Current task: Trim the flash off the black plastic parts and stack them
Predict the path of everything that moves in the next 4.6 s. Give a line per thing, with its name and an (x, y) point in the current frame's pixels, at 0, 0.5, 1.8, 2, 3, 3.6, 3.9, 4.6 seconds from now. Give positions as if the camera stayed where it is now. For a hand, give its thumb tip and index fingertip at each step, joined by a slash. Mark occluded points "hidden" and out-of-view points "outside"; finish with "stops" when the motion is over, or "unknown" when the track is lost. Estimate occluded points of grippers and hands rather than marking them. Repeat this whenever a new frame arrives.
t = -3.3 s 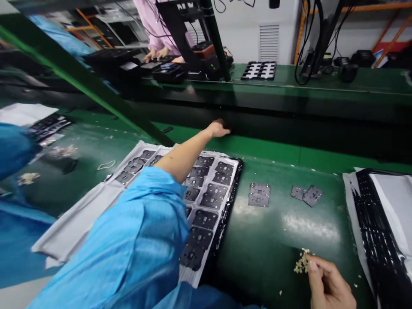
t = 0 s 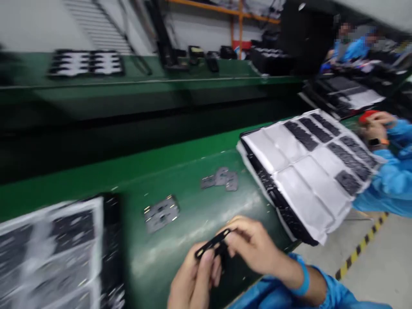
black plastic plate: (214, 245) (232, 237) (238, 241) (238, 240) (233, 246) (232, 246) (231, 248) (229, 255)
left hand: (215, 244)/(222, 255) (223, 249)/(229, 253) (227, 253)/(233, 260) (227, 253)/(233, 259) (216, 259)/(219, 271) (210, 257)/(226, 249) (207, 261)/(225, 252) (202, 268)/(223, 256)
right hand: (225, 236)/(221, 245) (235, 231)/(230, 234) (241, 234)/(235, 240) (244, 234)/(234, 240) (238, 247)/(231, 249) (238, 249)/(232, 250) (236, 251)/(231, 253) (236, 257)/(228, 260)

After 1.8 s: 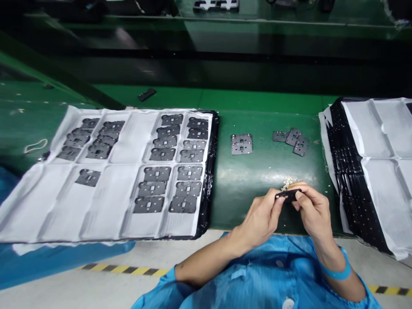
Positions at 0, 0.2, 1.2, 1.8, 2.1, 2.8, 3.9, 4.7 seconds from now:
black plastic plate: (288, 196) (289, 196) (285, 197) (286, 196) (285, 197) (282, 201) (278, 204) (243, 152)
left hand: (282, 198)/(283, 206) (282, 198)/(284, 206) (272, 197)/(271, 206) (273, 192)/(283, 195) (272, 193)/(283, 196) (270, 195)/(280, 199) (268, 200)/(276, 198) (234, 153)/(236, 151)
right hand: (294, 193)/(287, 194) (297, 195)/(287, 193) (291, 201)/(284, 198) (291, 201)/(285, 199) (289, 202)/(284, 201) (288, 206)/(281, 204) (286, 197)/(281, 195) (271, 190)/(271, 175)

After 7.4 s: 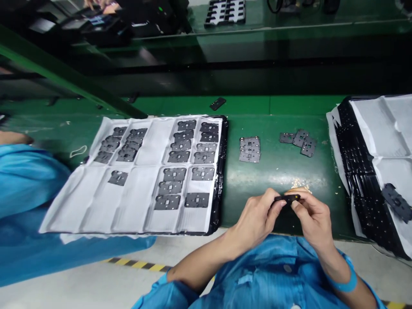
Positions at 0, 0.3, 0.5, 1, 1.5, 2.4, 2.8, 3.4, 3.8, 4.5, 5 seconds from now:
black plastic plate: (287, 199) (285, 197) (280, 197) (277, 199) (284, 195) (280, 197) (279, 199) (280, 202) (279, 202) (265, 195) (249, 161)
left hand: (282, 202)/(279, 208) (276, 199)/(276, 206) (268, 192)/(268, 206) (266, 192)/(264, 205) (273, 207)/(272, 206) (271, 192)/(281, 194) (272, 189)/(278, 197) (272, 194)/(281, 201) (274, 198)/(279, 200) (255, 189)/(258, 190) (239, 153)/(241, 148)
right hand: (293, 200)/(284, 198) (291, 198)/(282, 196) (287, 200)/(279, 198) (284, 200)/(277, 200) (293, 197)/(289, 200) (288, 200)/(285, 202) (289, 201)/(284, 196) (291, 196)/(286, 200) (288, 195)/(282, 197) (274, 191)/(273, 188) (299, 156)/(308, 142)

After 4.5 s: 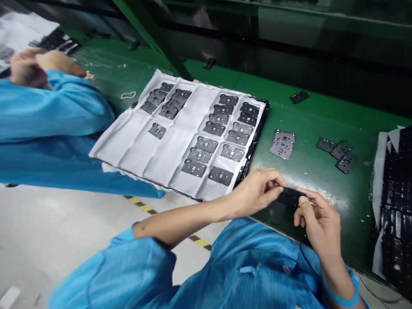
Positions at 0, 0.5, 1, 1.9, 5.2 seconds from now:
black plastic plate: (346, 162) (349, 163) (360, 165) (317, 203) hidden
black plastic plate: (291, 197) (278, 156) stops
left hand: (282, 186)/(284, 188) (271, 145)/(274, 140) (278, 158)/(279, 150) (319, 213)/(311, 214) (176, 83)/(175, 89)
right hand: (301, 196)/(297, 192) (336, 170)/(350, 159) (366, 170)/(359, 167) (323, 206)/(317, 202) (293, 209)/(290, 204)

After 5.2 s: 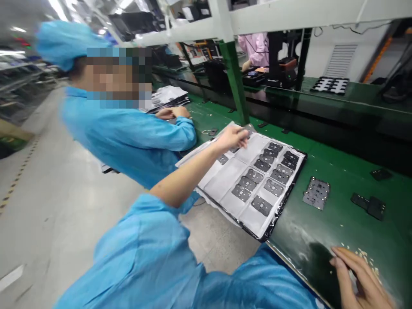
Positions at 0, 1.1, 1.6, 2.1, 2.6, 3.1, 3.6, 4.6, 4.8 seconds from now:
black plastic plate: hidden (356, 261) (344, 253) (345, 254) (353, 258) (355, 254) (355, 261) (350, 260) (352, 262)
left hand: (252, 136)/(250, 139) (358, 262)/(346, 268) (347, 260)/(329, 259) (349, 262)/(331, 259) (356, 261)/(342, 262) (355, 253)/(341, 256) (349, 246)/(339, 260) (341, 248)/(334, 257) (340, 254)/(335, 258)
right hand: (332, 258)/(327, 251) (366, 268)/(351, 256) (357, 256)/(346, 252) (365, 260)/(353, 257) (366, 267)/(353, 258) (377, 272)/(366, 254) (360, 266)/(352, 274) (356, 266)/(352, 281) (358, 266)/(354, 280)

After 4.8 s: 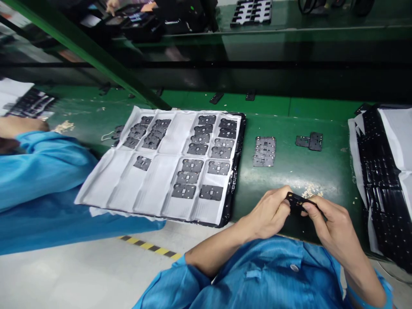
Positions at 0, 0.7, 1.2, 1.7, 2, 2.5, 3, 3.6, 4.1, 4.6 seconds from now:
black plastic plate: (299, 203) (301, 202) (307, 196) (303, 197) (300, 199) (297, 200) (296, 200) (297, 204) stops
left hand: (289, 201)/(285, 208) (290, 192)/(284, 205) (291, 197)/(293, 196) (297, 193)/(304, 195) (292, 193)/(302, 197) (290, 196)/(298, 199) (289, 192)/(296, 200) (290, 194)/(290, 208) (290, 193)/(292, 205) (292, 193)/(294, 205)
right hand: (304, 203)/(303, 215) (301, 206)/(305, 216) (310, 199)/(311, 207) (307, 200)/(307, 214) (304, 202)/(302, 214) (301, 204)/(298, 213) (302, 205)/(296, 209) (309, 201)/(300, 202) stops

